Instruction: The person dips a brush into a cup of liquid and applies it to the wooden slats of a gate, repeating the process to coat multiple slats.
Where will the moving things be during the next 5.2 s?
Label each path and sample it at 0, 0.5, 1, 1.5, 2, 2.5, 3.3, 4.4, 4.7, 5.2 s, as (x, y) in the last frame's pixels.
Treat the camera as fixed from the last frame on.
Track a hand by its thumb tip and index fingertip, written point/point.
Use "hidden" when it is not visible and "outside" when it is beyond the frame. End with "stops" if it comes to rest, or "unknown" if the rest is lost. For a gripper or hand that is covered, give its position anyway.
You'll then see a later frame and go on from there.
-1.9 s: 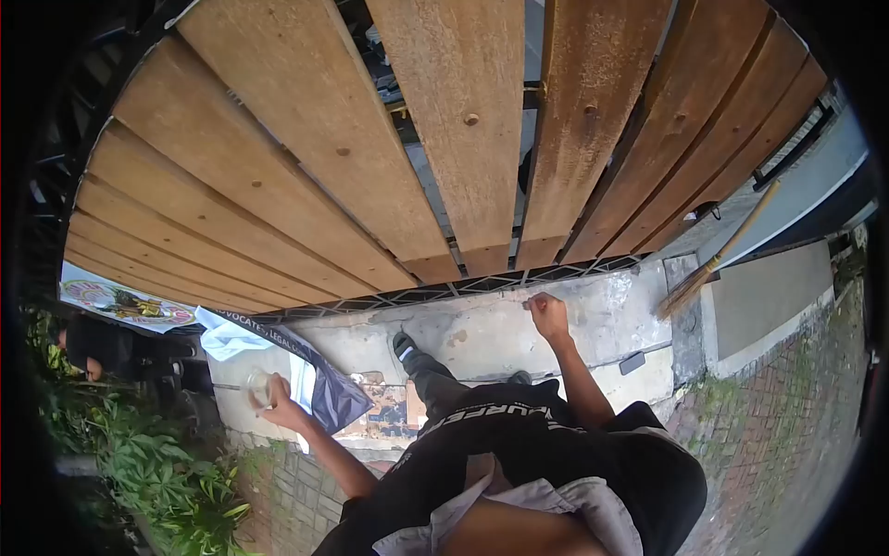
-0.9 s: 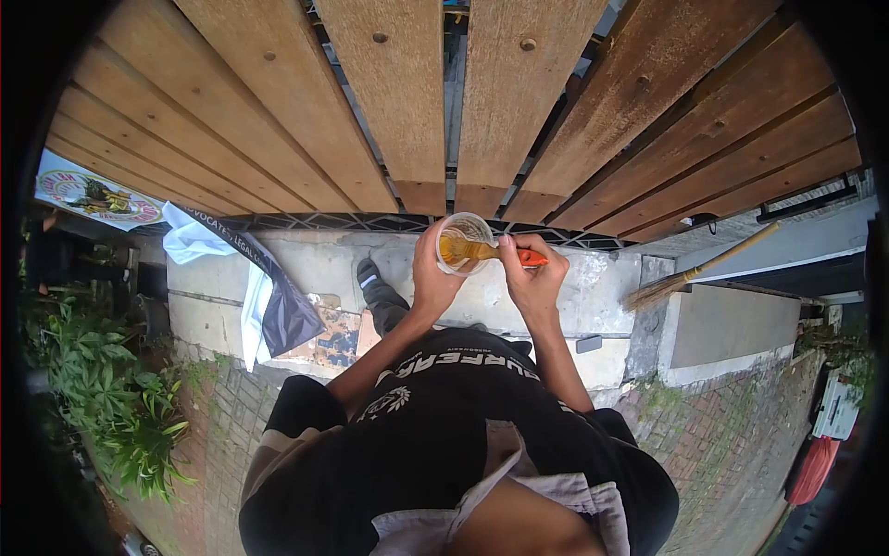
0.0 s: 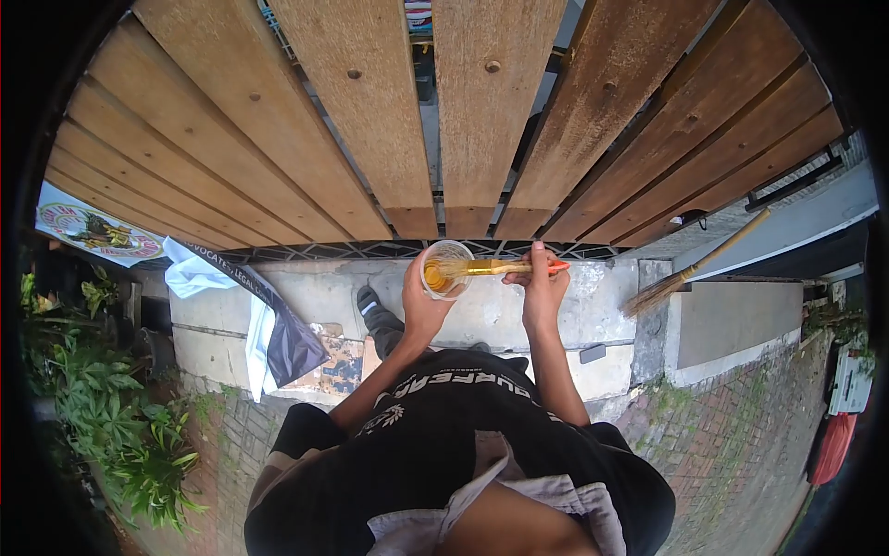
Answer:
clear plastic cup: (447, 270) (449, 272) (448, 269) (454, 267) (434, 259) (432, 256) (422, 252) (431, 252) (426, 245) (443, 243)
paintbrush with orange-tipped handle: (500, 267) (497, 274) (499, 271) (568, 207) (586, 176) (599, 146) (567, 201) (612, 177) (589, 203) (577, 224)
left hand: (462, 287)/(431, 251) (466, 288)/(437, 254) (466, 286)/(437, 251) (476, 292)/(449, 248) (459, 283)/(429, 243) (456, 279)/(426, 240) (446, 272)/(416, 235) (453, 274)/(424, 236) (450, 267)/(421, 229) (462, 269)/(441, 228)
right hand: (540, 243)/(524, 258) (526, 250)/(515, 266) (538, 247)/(524, 262) (601, 212)/(591, 216) (592, 187)/(593, 187) (592, 164)/(601, 163) (563, 206)/(568, 201) (622, 190)/(619, 184) (602, 202)/(595, 201) (578, 221)/(579, 222)

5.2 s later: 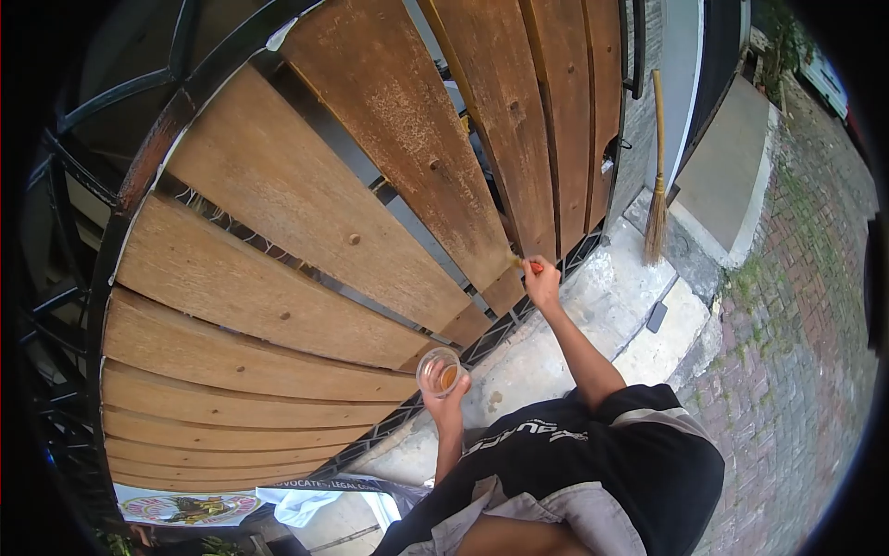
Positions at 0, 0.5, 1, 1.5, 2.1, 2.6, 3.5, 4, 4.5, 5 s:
clear plastic cup: (440, 373) (428, 354) (415, 372) (440, 375) (451, 396) (453, 408) (467, 402) (472, 400) (466, 403) (461, 409)
paintbrush with orange-tipped handle: (528, 264) (505, 163) (500, 201) (525, 325) (469, 391) (457, 413) (475, 398) (479, 394) (481, 396) (480, 406)
left hand: (466, 379)/(432, 362) (452, 369)/(424, 339) (435, 390)/(412, 359) (464, 387)/(431, 362) (473, 399)/(434, 387) (471, 411)/(432, 398) (486, 410)/(448, 390) (490, 409)/(452, 389) (485, 410)/(444, 393) (478, 416)/(442, 393)
right hand: (526, 262)/(528, 260) (536, 173)/(524, 166) (517, 198)/(509, 197) (521, 315)/(528, 313) (471, 385)/(474, 380) (456, 417)/(458, 410) (466, 388)/(475, 389) (475, 381)/(482, 382) (478, 377)/(484, 384) (474, 400)/(479, 401)

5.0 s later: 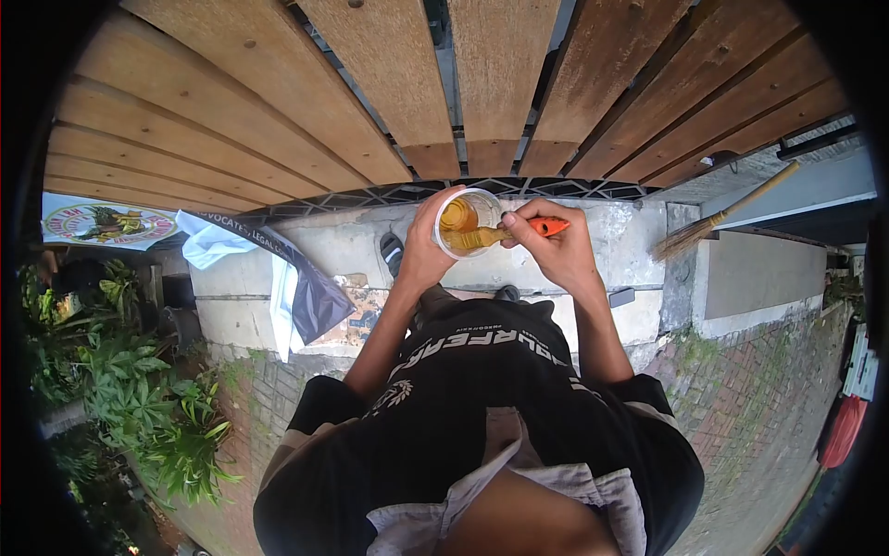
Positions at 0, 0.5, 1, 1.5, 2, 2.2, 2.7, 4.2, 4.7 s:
clear plastic cup: (467, 222) (454, 230) (461, 224) (470, 228) (467, 221) (466, 212) (471, 199) (471, 185) (466, 187)
paintbrush with orange-tipped handle: (506, 232) (487, 247) (500, 230) (504, 230) (508, 212) (508, 202) (516, 206) (524, 205) (509, 203)
left hand: (477, 243)/(461, 192) (467, 256)/(455, 197) (473, 255)/(463, 193) (480, 259)/(478, 193) (478, 255)/(474, 190) (479, 242)/(469, 180) (489, 226)/(470, 173) (486, 212)/(466, 160) (481, 216)/(463, 167)
right hand: (507, 220)/(506, 226) (499, 269)/(490, 254) (523, 253)/(504, 244) (526, 252)/(516, 249) (516, 227)/(509, 219) (513, 213)/(509, 199) (508, 208)/(516, 198) (522, 224)/(529, 208) (511, 231)/(514, 219)

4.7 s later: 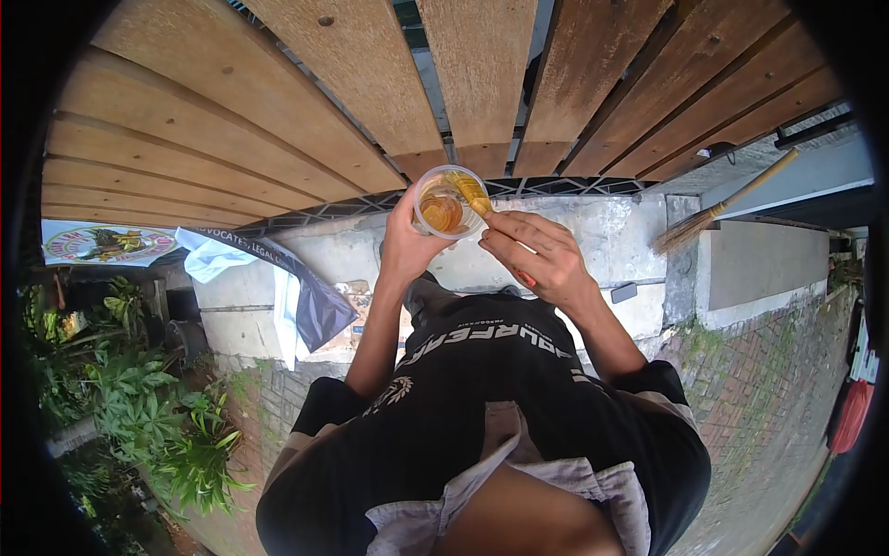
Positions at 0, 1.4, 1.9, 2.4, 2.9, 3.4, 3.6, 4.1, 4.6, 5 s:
clear plastic cup: (450, 202) (403, 171) (398, 165) (403, 168) (409, 171) (413, 170) (414, 169) (415, 167) stops
paintbrush with orange-tipped handle: (490, 220) (585, 120) (574, 125) (570, 132) (565, 136) (563, 138) (563, 140) (559, 146) (555, 152) (549, 170)
left hand: (466, 230)/(446, 182) (426, 199)/(401, 154) (419, 193)/(398, 147) unknown
right hand: (494, 247)/(496, 236) (603, 139)/(599, 134) (588, 141)/(584, 136) (583, 143)/(578, 139) (575, 146)/(571, 142) (572, 148)/(569, 146) (572, 149)/(568, 146) (566, 152)/(563, 150) (562, 157)/(561, 156) (554, 171)/(554, 172)

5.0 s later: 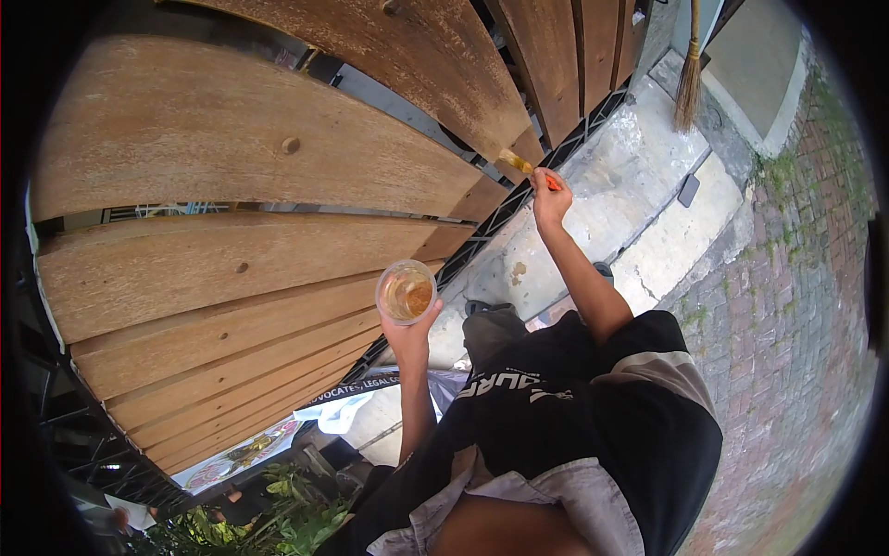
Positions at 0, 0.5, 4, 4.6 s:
clear plastic cup: (407, 292) (402, 290) (427, 349) (423, 336)
paintbrush with orange-tipped handle: (531, 171) (513, 123) hidden hidden
left hand: (441, 303)/(394, 276) (433, 298)/(387, 275) (455, 355)/(412, 339) (450, 343)/(409, 326)
right hand: (535, 169)/(537, 169) (535, 121)/(529, 120) (544, 182)/(547, 186) unknown

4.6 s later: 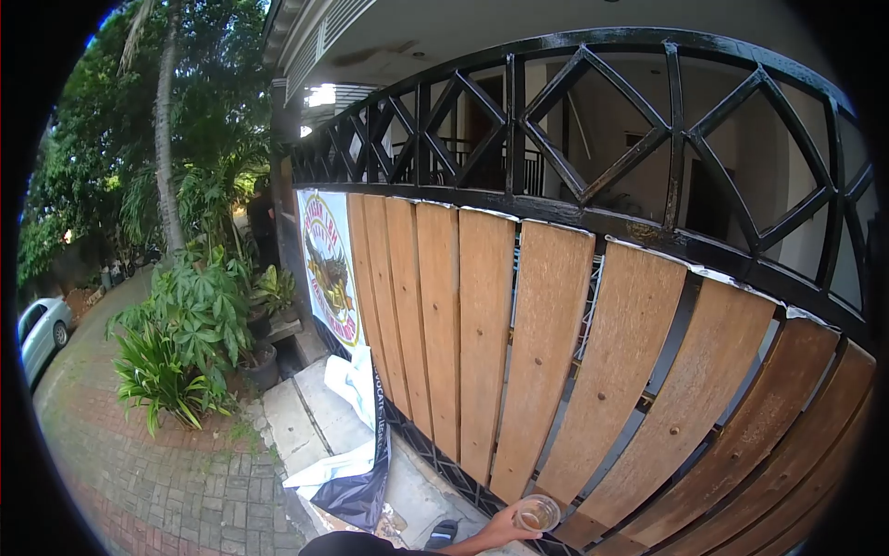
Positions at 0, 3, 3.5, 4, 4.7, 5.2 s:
paintbrush with orange-tipped handle: hidden hidden hidden hidden outside (679, 538)

